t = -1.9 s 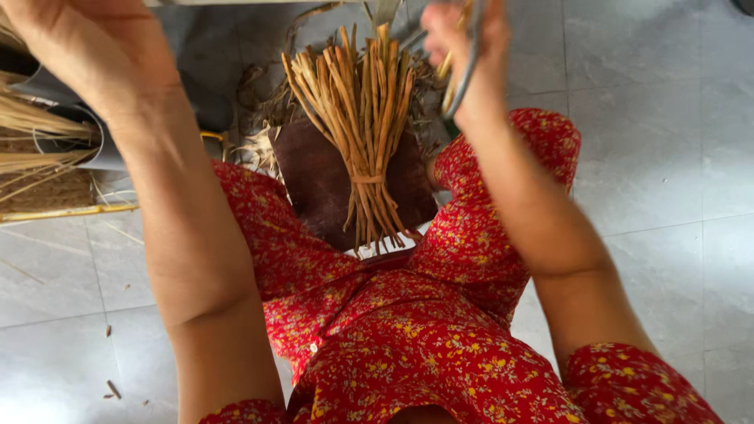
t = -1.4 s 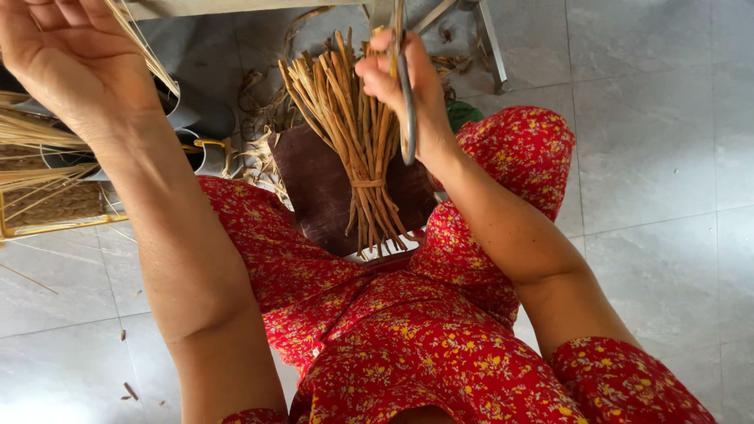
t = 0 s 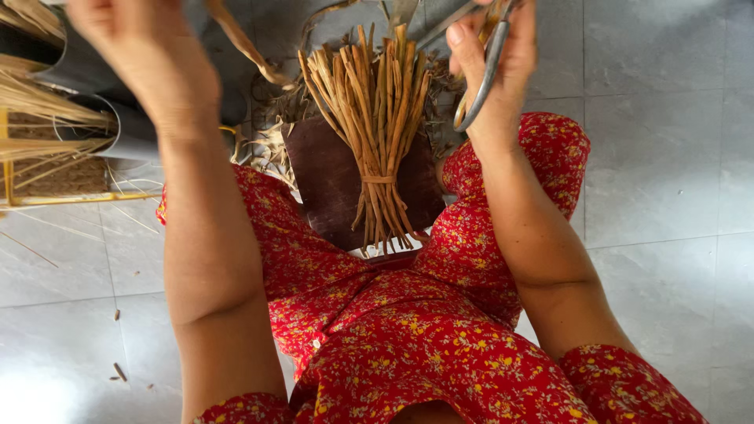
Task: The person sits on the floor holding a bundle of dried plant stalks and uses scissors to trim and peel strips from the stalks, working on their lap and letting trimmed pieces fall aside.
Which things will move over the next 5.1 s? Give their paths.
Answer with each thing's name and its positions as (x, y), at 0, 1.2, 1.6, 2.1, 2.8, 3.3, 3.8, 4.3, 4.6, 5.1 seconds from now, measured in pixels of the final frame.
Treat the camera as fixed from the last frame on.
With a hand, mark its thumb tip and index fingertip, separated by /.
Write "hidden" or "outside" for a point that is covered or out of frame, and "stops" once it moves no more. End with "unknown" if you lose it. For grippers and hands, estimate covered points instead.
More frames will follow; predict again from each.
metal scissors with grey loop handles: (483, 57) (423, 40) (415, 45) (437, 40) (429, 48) (426, 35) outside outside (452, 28) (415, 64)
loose dried plant stalk strips: (238, 38) outside (369, 5) outside (368, 4) outside outside outside outside (335, 17)
left hand: outside (361, 7)/outside (361, 9)/(344, 1) (383, 8)/outside (365, 6)/outside (362, 2)/outside outside outside outside (265, 5)/(282, 2)
right hand: (457, 27)/(477, 3) (383, 4)/outside (377, 7)/outside outside (387, 4)/outside (390, 4)/outside outside outside outside (390, 11)/(388, 7)

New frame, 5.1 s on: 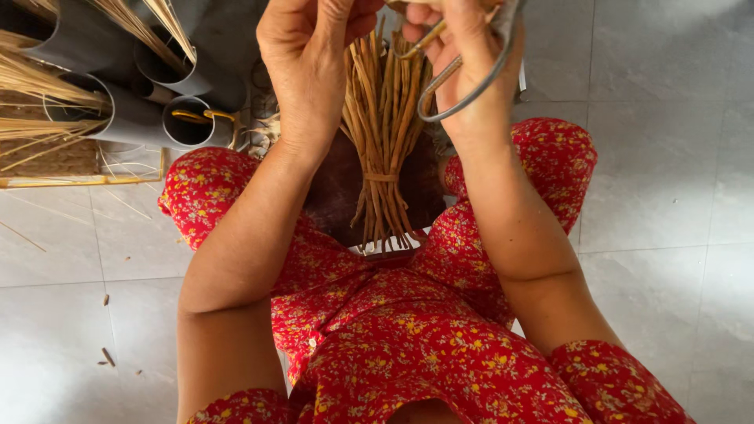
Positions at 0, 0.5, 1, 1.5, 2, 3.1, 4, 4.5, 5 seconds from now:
metal scissors with grey loop handles: (474, 57) (443, 63) (470, 61) (465, 70) (473, 67) (452, 76) (450, 78) (437, 79) (442, 74)
loose dried plant stalk strips: (401, 6) (418, 19) (411, 31) (406, 45) (409, 48) (411, 64) (409, 92) (407, 72) (405, 53)
left hand: outside (376, 9)/(378, 2) (343, 1)/outside (381, 14)/(383, 23) outside/(341, 21) (369, 12)/(381, 25) (390, 24)/(389, 43) (366, 14)/(365, 51) (384, 30)/(382, 38)
right hand: (458, 4)/outside (407, 15)/outside (464, 4)/(452, 21) (453, 9)/(442, 24) (460, 8)/(460, 19) (429, 20)/(431, 31) (444, 25)/(439, 41) (407, 32)/(413, 44) (434, 31)/(434, 43)

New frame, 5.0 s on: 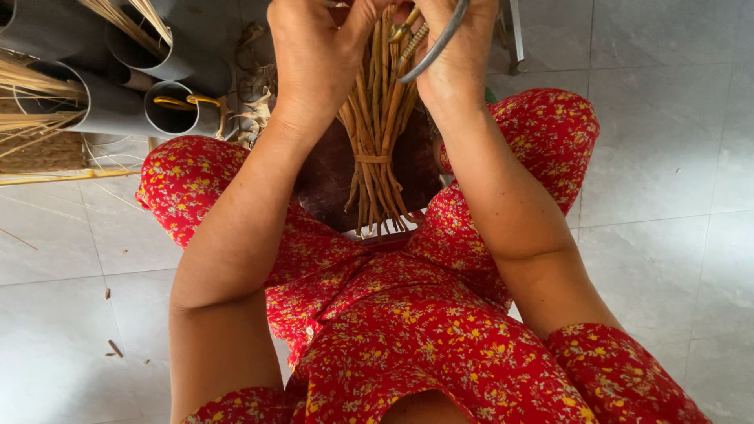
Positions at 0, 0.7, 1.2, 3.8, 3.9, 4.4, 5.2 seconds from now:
metal scissors with grey loop handles: (430, 35) (427, 39) (423, 45) (352, 84) (346, 91) (349, 96) (403, 53)
loose dried plant stalk strips: (389, 12) (383, 33) hidden (311, 54) (303, 60) (323, 58) (279, 70)
left hand: outside outside outside/(370, 5) outside outside outside outside/(289, 6)
right hand: outside outside outside/(401, 3) (334, 126)/(336, 89) (331, 136)/(331, 98) (330, 130)/(337, 102) (363, 61)/(374, 26)

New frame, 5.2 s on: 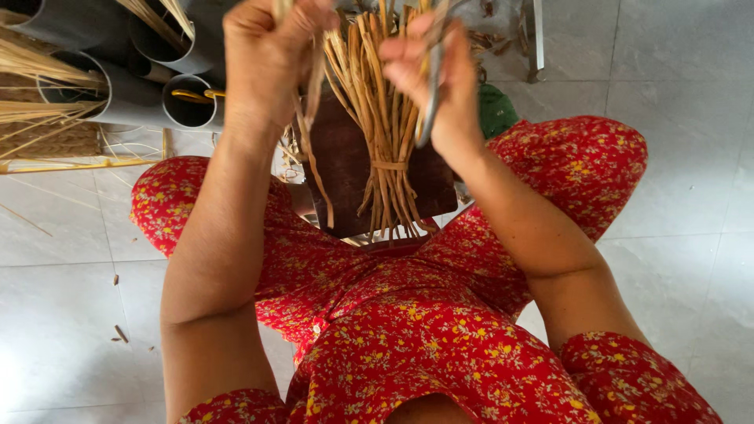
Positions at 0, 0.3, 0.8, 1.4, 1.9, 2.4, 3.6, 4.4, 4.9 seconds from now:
metal scissors with grey loop handles: (434, 65) (478, 70) (489, 81) (430, 80) (431, 81) (437, 75) (502, 84) (430, 79) (434, 78)
loose dried plant stalk strips: (311, 77) (386, 66) (408, 66) (378, 69) (386, 70) (387, 68) (413, 82) (400, 84) (402, 84)
left hand: (319, 5)/(325, 15) (409, 90)/(411, 72) (434, 82)/(433, 72) (395, 19)/(389, 18) (400, 24)/(398, 19) (401, 21)/(400, 25) (418, 49)/(415, 46) (391, 13)/(390, 15) (398, 15)/(395, 19)
right hand: (393, 71)/(406, 37) (444, 37)/(466, 22) (464, 31)/(468, 36) (390, 89)/(400, 34) (400, 83)/(400, 37) (405, 72)/(403, 56) (471, 46)/(462, 35) (399, 87)/(396, 36) (405, 80)/(397, 45)

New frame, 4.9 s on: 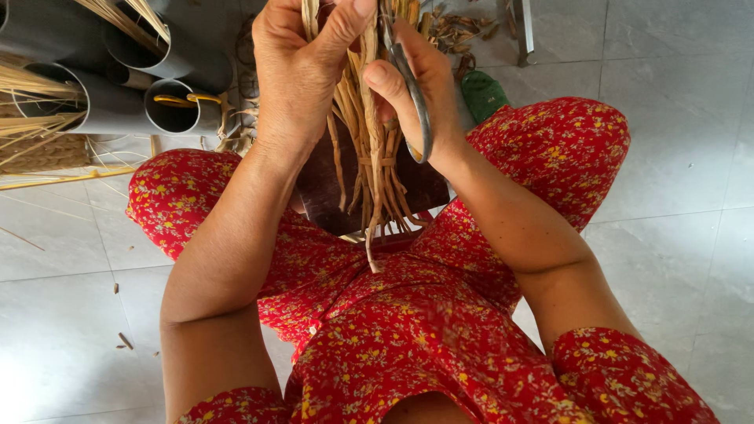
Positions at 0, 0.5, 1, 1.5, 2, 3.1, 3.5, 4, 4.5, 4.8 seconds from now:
metal scissors with grey loop handles: (404, 68) (404, 69) (474, 65) (504, 70) (480, 72) (395, 73) (395, 72) (394, 73) (419, 66) (419, 69)
loose dried plant stalk strips: (369, 77) (369, 77) (370, 37) (403, 74) (389, 89) (361, 70) (363, 67) (360, 66) (361, 70) (353, 76)
left hand: (356, 3)/(355, 7) (361, 4)/(360, 11) (392, 36)/(383, 32) (395, 57)/(410, 60) (408, 46)/(396, 39) outside outside outside outside/(337, 22) (325, 3)/(331, 28)
right hand: (372, 72)/(364, 35) (371, 72)/(367, 65) (435, 17)/(440, 10) (478, 13)/(479, 22) (422, 22)/(439, 25) (353, 91)/(360, 26) (355, 86)/(357, 49) (355, 80)/(353, 57) (371, 89)/(365, 40) (377, 81)/(364, 32)

